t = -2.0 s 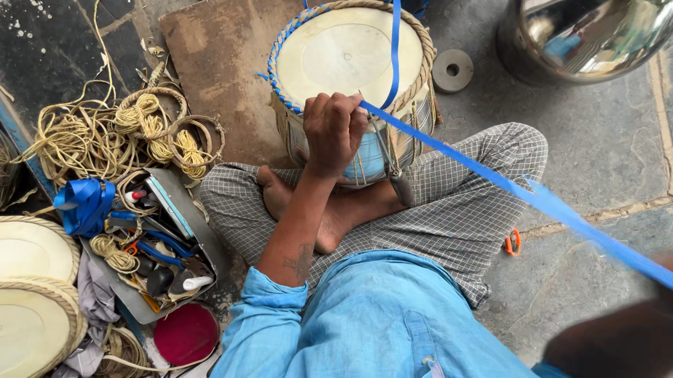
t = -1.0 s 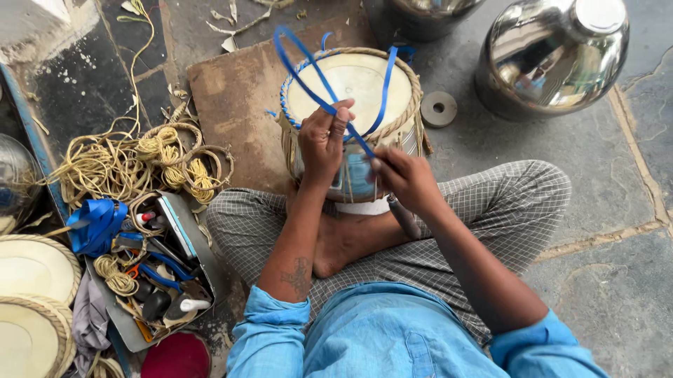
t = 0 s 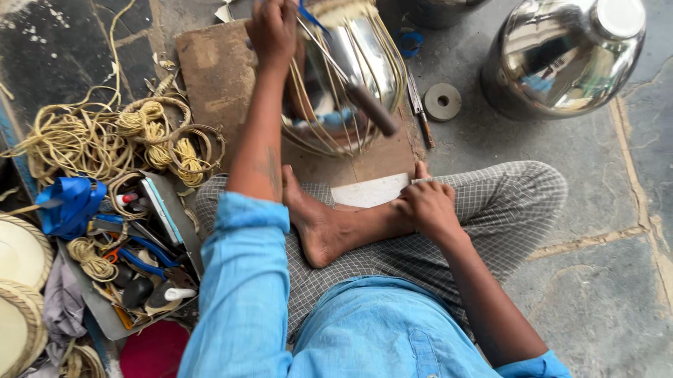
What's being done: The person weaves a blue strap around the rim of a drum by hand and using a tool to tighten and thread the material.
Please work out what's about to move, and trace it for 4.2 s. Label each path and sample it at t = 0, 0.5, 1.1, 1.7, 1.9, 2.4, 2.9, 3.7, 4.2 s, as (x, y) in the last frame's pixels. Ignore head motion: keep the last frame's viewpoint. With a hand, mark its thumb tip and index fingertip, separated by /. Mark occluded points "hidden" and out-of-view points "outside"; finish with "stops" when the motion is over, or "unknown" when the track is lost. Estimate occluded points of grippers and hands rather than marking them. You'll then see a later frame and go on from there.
drum with braided rim: (339, 68) (296, 57) (291, 87) (287, 108) (289, 109) (294, 110) (306, 121) (307, 114) (312, 113)
long blue strap: (310, 18) (265, 19) (190, 20) (192, 66) (192, 82) (208, 84) (297, 111) (263, 132) (258, 148)
wooden-handled awl: (352, 88) (274, 46) (320, 143) (327, 173) (330, 179) (337, 189) (359, 210) stops
left hand: (295, 1)/(286, 7) outside (254, 50)/(248, 67) (259, 89)/(256, 104) (257, 101)/(255, 110) (273, 113)/(266, 130) (338, 138)/(327, 147) (335, 162)/(327, 159) (325, 153)/(318, 154)
right hand: (394, 199)/(404, 188) (404, 238)/(428, 226) (410, 177)/(415, 159) (413, 139)/(426, 112) (386, 140)/(391, 116) (388, 133)/(388, 121) (363, 231)/(369, 210) (354, 192)/(359, 197) (369, 214)/(367, 211)

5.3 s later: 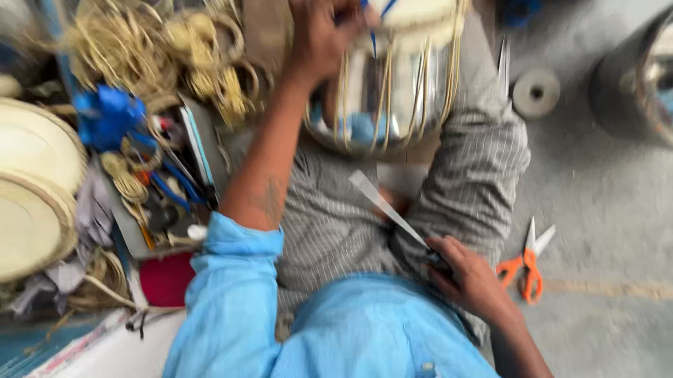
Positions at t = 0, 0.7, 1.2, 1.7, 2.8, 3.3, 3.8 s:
drum with braided rim: (384, 63) (375, 42) (375, 27) (387, 59) (384, 55) (392, 54) (379, 52)
long blue strap: (373, 26) (357, 50) (433, 166) (419, 167) (395, 181) (417, 184) (406, 178)
wooden-handled awl: (429, 250) (366, 213) (366, 213) (366, 213) (355, 223) (411, 223) (496, 221)
left hand: (383, 19)/(360, 20) (396, 92)/(392, 77) (398, 107)/(396, 90) (404, 130)/(399, 102) (414, 142)/(408, 126) (407, 139)/(402, 130) (407, 144)/(403, 135)
right hand: (427, 262)/(424, 235) (405, 126)/(416, 116) (519, 326)/(530, 324) (409, 151)/(408, 154) (371, 210)/(359, 194) (517, 252)/(515, 232) (534, 218)/(519, 215)

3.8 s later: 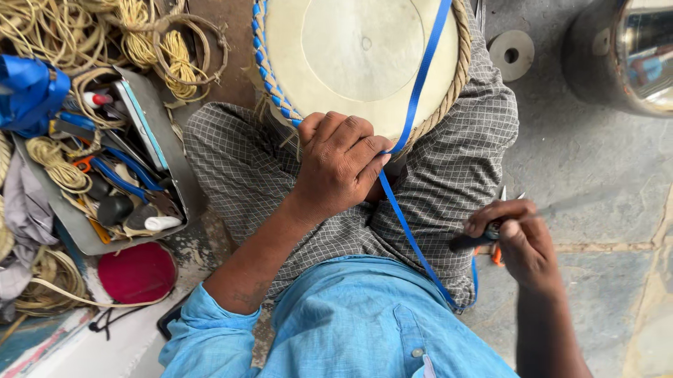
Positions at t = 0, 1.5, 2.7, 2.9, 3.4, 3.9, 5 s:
drum with braided rim: (363, 58) (348, 50) (360, 56) (358, 52) (368, 56) stops
long blue strap: (389, 194) (377, 176) (389, 186) (392, 189) (441, 209) (431, 191) (322, 198)
wooden-handled awl: (478, 236) (592, 148) (419, 182) (434, 228) (419, 218) (430, 231) (415, 199)
left hand: (390, 156)/(387, 147) (375, 144)/(375, 136) (376, 153)/(373, 147) (382, 156)/(373, 143) (408, 187)/(431, 175) (368, 124)/(372, 105) (385, 203)/(392, 191)
right hand: (513, 232)/(498, 226) (458, 163)/(413, 145) (405, 202)/(411, 157) (416, 265)/(413, 208) (429, 246)/(433, 229) (521, 284)/(506, 280) (412, 220)/(403, 214)

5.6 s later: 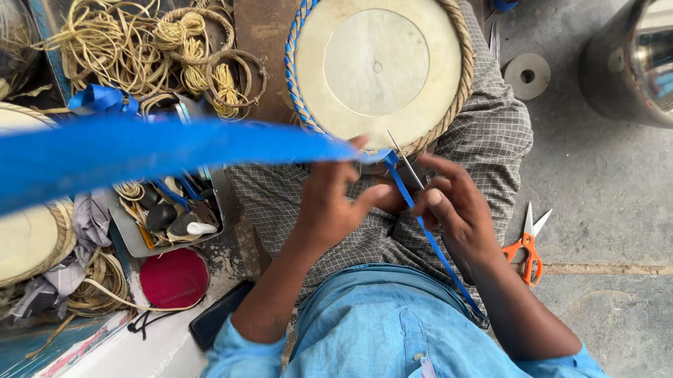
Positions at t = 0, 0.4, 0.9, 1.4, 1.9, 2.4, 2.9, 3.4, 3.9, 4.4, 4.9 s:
drum with braided rim: (379, 71) (379, 71) (379, 71) (379, 71) (379, 71) (379, 71) (379, 71) (379, 71) (364, 67) (370, 66) (372, 67)
long blue strap: (316, 149) (456, 170) (421, 170) (407, 170) (461, 159) (454, 184) (439, 212) (397, 130) (395, 128) (406, 128) (392, 175)
wooden-handled awl: (420, 186) (444, 232) (444, 232) (444, 232) (444, 232) (444, 232) (444, 232) (421, 214) (417, 213) (444, 234) hidden
left hand: (379, 189)/(367, 154) (400, 146)/(416, 120) (392, 153)/(408, 135) (410, 187)/(399, 174) (409, 205)/(412, 184) (426, 207)/(427, 196) (428, 196)/(425, 191) (378, 128)/(368, 127) (381, 137)/(373, 133) (388, 138)/(376, 132) (390, 140)/(377, 132)
right hand: (435, 192)/(426, 164) (396, 216)/(396, 197) (445, 194)/(436, 202) (444, 201)/(438, 192) (424, 218)/(418, 208) (419, 211)/(411, 205) (431, 204)/(424, 200) (409, 225)/(409, 205) (410, 226)/(404, 211) (445, 256)/(445, 228) (493, 220)/(498, 201)

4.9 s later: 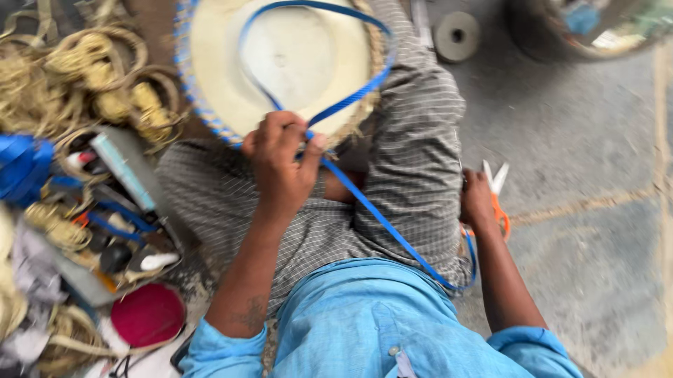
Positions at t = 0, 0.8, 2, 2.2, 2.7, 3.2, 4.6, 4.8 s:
long blue strap: (336, 173) (341, 118) (335, 170) (354, 185) (317, 167) (317, 177) (333, 183) (336, 183)
left hand: (325, 137)/(310, 131) (333, 135)/(322, 133) (332, 141)/(321, 133) (317, 139)/(325, 144) (309, 195)/(344, 190) (329, 206)/(341, 186) (319, 157)/(326, 147) (317, 156)/(326, 146)
right hand: (464, 184)/(465, 163) (339, 205)/(344, 204) (354, 208)/(365, 208) (424, 273)/(424, 265) (350, 175)/(347, 149) (346, 151)/(353, 138) (336, 167)/(343, 173) (339, 163)/(349, 167)

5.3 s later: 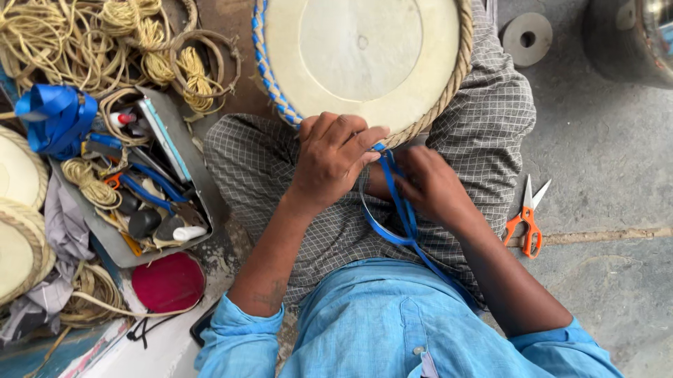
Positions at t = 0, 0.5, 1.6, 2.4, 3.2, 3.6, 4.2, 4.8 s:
long blue strap: (392, 189) (382, 192) (392, 193) (376, 186) (374, 191) (374, 191) (377, 186) (365, 215)
wooden-handled awl: hidden hidden hidden hidden (484, 86) (444, 79) (416, 48) (416, 48)
left hand: (378, 158)/(383, 135) (379, 156)/(372, 144) (376, 162)/(365, 148) (365, 123)/(357, 107) (351, 117)/(349, 100) (352, 119)/(353, 105) (382, 179)/(378, 173) (363, 244)/(370, 239)
right hand: (394, 178)/(400, 166) (393, 166)/(401, 165) (521, 210)/(528, 199) (449, 134)/(464, 122) (389, 62)/(406, 52) outside (394, 180)/(392, 172) (377, 216)/(372, 205)

